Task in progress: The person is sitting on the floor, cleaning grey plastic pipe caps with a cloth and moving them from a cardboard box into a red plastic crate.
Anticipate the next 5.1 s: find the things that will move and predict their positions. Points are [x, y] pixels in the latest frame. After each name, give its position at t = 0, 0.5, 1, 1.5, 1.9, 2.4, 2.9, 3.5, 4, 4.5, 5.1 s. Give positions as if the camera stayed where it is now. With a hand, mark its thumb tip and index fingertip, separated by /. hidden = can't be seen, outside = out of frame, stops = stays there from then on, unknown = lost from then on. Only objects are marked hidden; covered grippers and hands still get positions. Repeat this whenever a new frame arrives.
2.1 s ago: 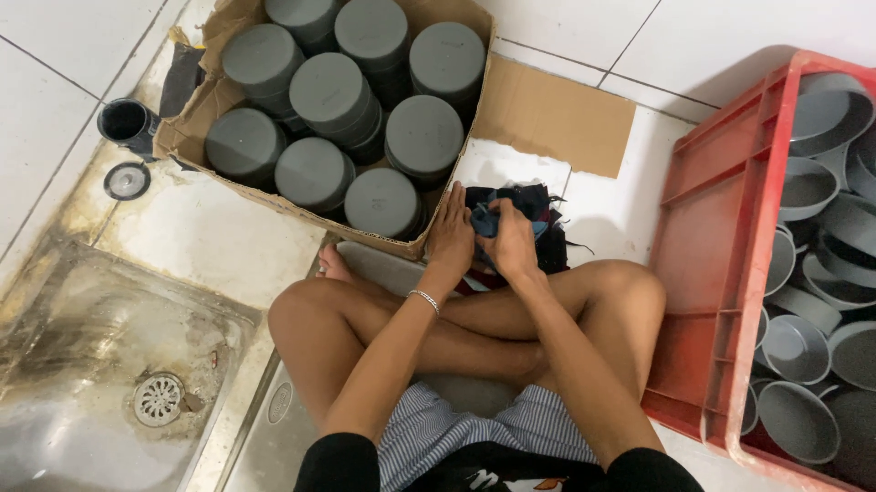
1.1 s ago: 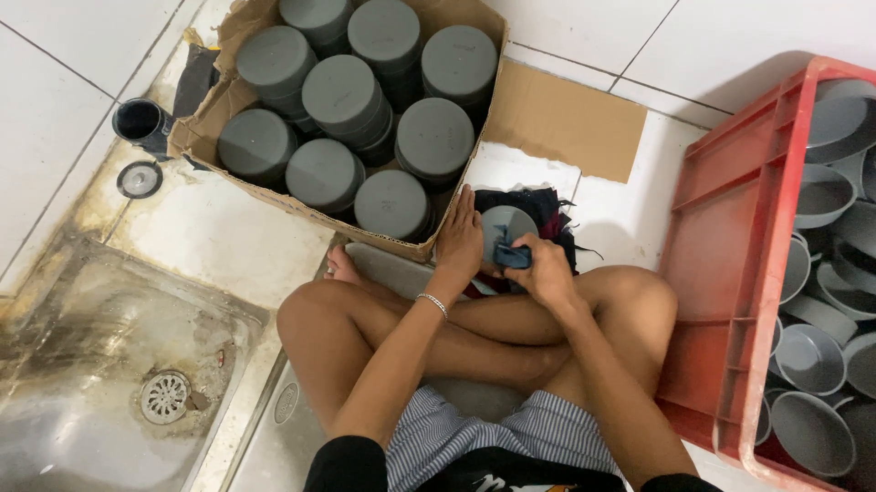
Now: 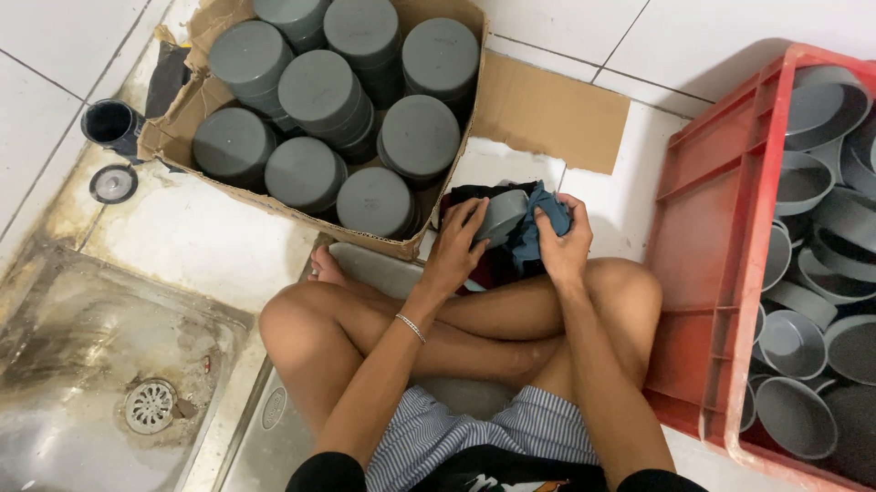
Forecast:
blue cloth: [539, 224] [498, 236] [537, 231] [491, 243] [530, 233] [497, 233] [532, 236] [496, 236] [531, 232] [507, 231] [531, 237]
left hand: [485, 240]/[487, 198] [489, 247]/[493, 209] [491, 248]/[489, 209] [491, 248]/[492, 213] [485, 249]/[481, 211] [488, 250]/[486, 215] [485, 251]/[484, 213] [487, 248]/[486, 218] [488, 248]/[481, 214] [483, 248]/[481, 213] [492, 239]/[472, 212]
right hand: [539, 210]/[556, 197] [487, 243]/[494, 228] [530, 208]/[539, 204] [483, 249]/[481, 236] [527, 205]/[531, 208] [484, 240]/[488, 225] [530, 209]/[539, 206] [484, 240]/[487, 228] [528, 212]/[533, 209] [493, 226]/[496, 216] [542, 204]/[539, 212]

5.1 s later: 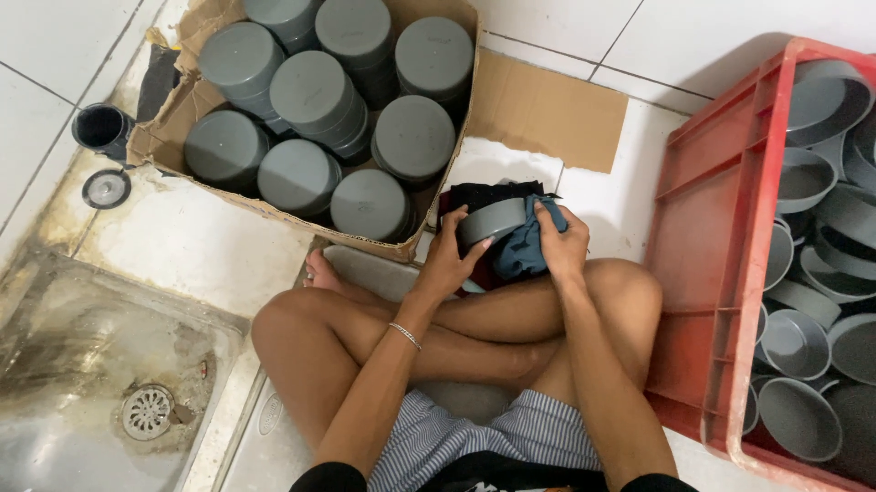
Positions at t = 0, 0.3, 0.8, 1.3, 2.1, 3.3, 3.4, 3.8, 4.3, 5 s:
blue cloth: [528, 238] [521, 230] [527, 236] [483, 241] [526, 241] [527, 238] [527, 241] [500, 236] [512, 234] [528, 239]
right hand: [539, 204]/[536, 212] [508, 221]/[512, 210] [533, 206]/[536, 210] [469, 244]/[472, 233] [530, 205]/[531, 214] [527, 208]/[532, 205] [527, 206]/[531, 210] [484, 233]/[487, 222] [505, 209]/[508, 203] [533, 208]/[534, 205]

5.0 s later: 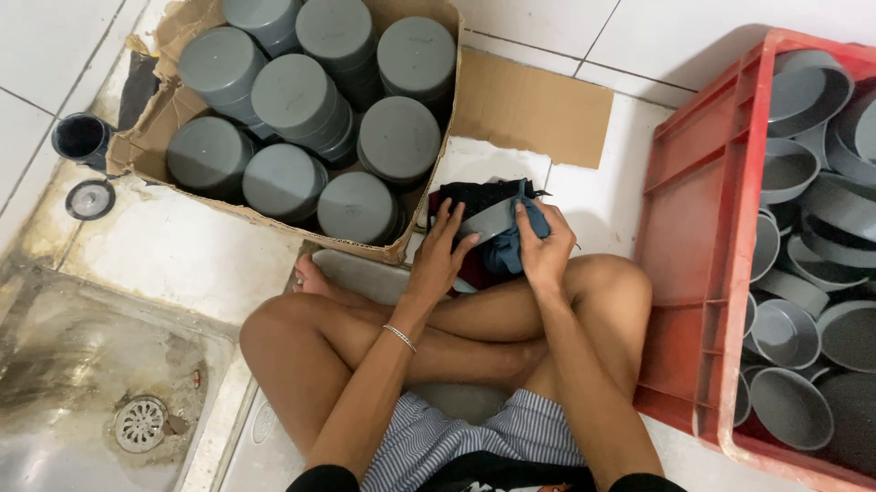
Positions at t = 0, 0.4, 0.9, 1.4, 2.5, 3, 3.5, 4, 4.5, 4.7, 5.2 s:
blue cloth: [516, 236] [496, 237] [516, 238] [498, 233] [505, 229] [513, 232] [495, 229] [513, 239] [515, 227] [487, 234] [517, 236]
right hand: [520, 205]/[521, 202] [481, 230]/[485, 221] [522, 200]/[525, 203] [486, 221]/[488, 212] [491, 223]/[496, 211] [512, 204]/[520, 201] [480, 225]/[486, 216] [512, 200]/[515, 207] [507, 211]/[514, 205] [475, 229]/[479, 222] [520, 204]/[523, 208]

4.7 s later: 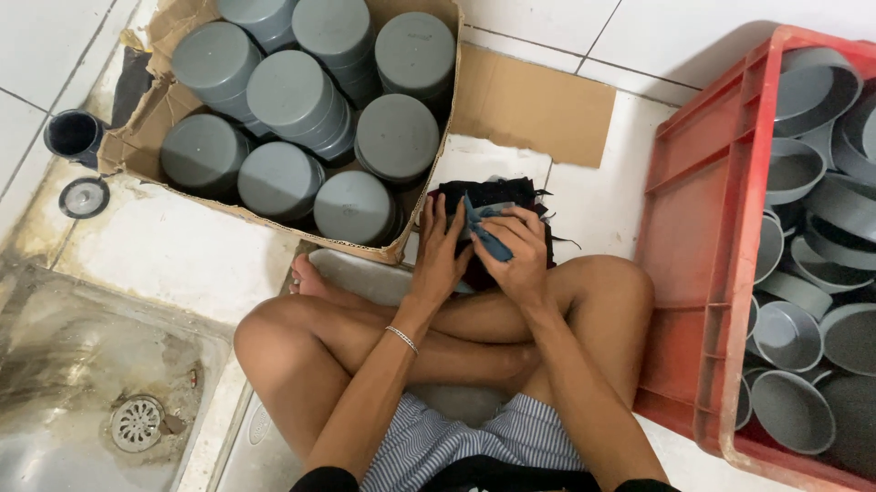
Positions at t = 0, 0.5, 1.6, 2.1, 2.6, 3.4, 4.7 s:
blue cloth: [486, 236] [517, 237] [521, 233] [492, 232] [519, 236] [519, 237] [520, 229]
right hand: [474, 230]/[477, 223] [520, 205]/[522, 209] [529, 199]/[531, 205] [467, 238]/[477, 214] [521, 206]/[537, 201] [525, 205]/[529, 213] [519, 201]/[527, 202]

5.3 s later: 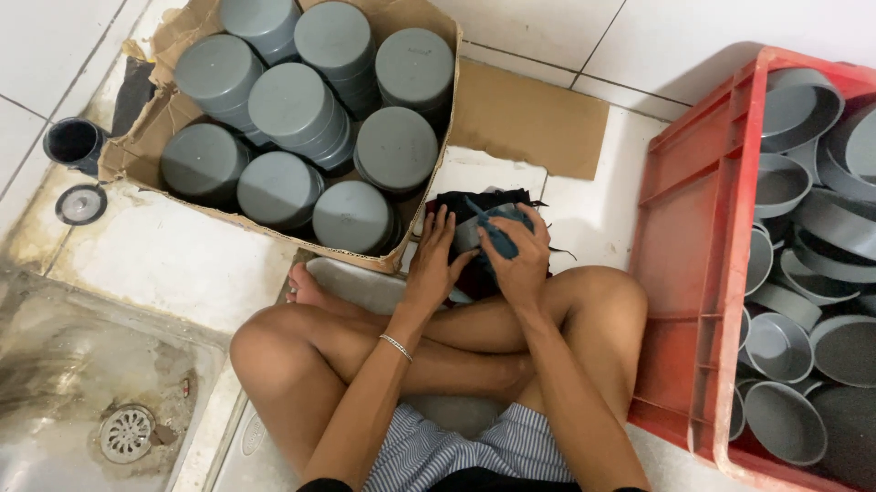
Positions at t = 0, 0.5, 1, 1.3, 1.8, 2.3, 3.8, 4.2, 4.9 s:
blue cloth: [498, 236] [515, 246] [490, 238] [509, 240] [489, 237] [512, 245] [500, 232] [515, 229] [492, 240]
right hand: [483, 229]/[490, 224] [521, 211]/[522, 219] [462, 247]/[465, 241] [508, 216]/[515, 213] [464, 247]/[468, 239] [514, 213]/[519, 212] [485, 230]/[492, 221] [503, 216]/[511, 213] [475, 239]/[479, 232]

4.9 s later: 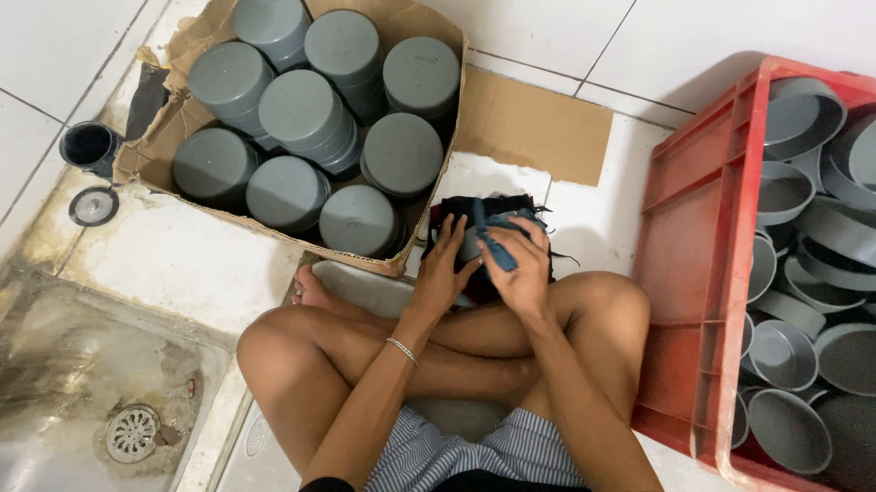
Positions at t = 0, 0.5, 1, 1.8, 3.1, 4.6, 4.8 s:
blue cloth: [495, 243] [513, 259] [489, 248] [504, 239] [496, 267] [501, 252] [467, 239]
left hand: [481, 258]/[464, 215] [473, 256]/[455, 217] [474, 258]/[459, 220] [485, 279]/[450, 229] [468, 279]/[444, 229] [476, 278]/[445, 227] [456, 274]/[444, 229]
right hand: [479, 243]/[483, 235] [520, 216]/[519, 225] [469, 245]/[470, 240] [499, 236]/[517, 218] [494, 269]/[499, 255] [497, 239]/[504, 225] [458, 246]/[462, 229]

